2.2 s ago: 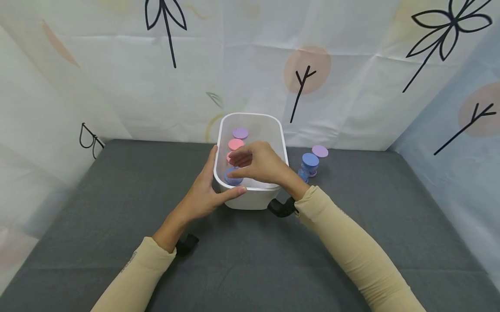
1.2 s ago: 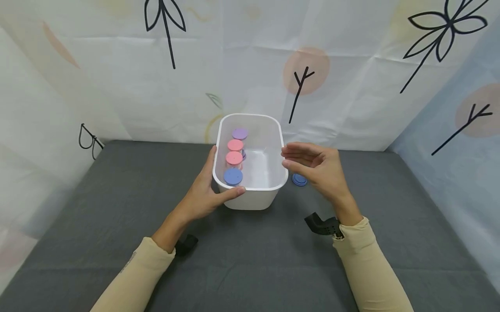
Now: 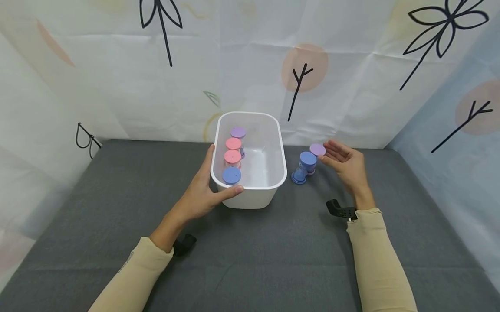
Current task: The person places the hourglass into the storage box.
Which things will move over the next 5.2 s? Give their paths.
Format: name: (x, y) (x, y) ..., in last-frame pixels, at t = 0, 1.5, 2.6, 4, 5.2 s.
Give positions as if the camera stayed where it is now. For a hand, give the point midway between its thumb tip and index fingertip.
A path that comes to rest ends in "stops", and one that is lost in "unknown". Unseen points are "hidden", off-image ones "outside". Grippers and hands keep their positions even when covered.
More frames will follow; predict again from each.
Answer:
purple hourglass: (314, 158) (356, 137) (298, 150) (255, 168) (247, 173)
right hand: (324, 148) (364, 123) (289, 136) (243, 166) (245, 173)

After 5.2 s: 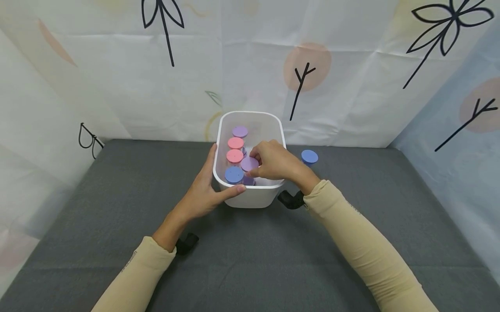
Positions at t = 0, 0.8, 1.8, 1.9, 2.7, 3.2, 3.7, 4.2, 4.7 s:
blue hourglass: (305, 165) (305, 165) (306, 166) (306, 166) (348, 143) (329, 150) (286, 129) (262, 138) (259, 152)
right hand: (247, 173) (275, 144) (306, 157) (305, 159) (348, 122) (322, 133) (270, 116) (245, 135) (246, 149)

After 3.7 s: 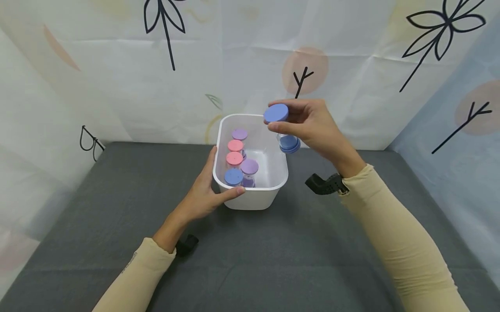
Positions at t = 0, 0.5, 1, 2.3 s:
blue hourglass: (283, 129) (261, 139) (259, 153) (250, 152)
right hand: (269, 118) (244, 137) (246, 151) (250, 153)

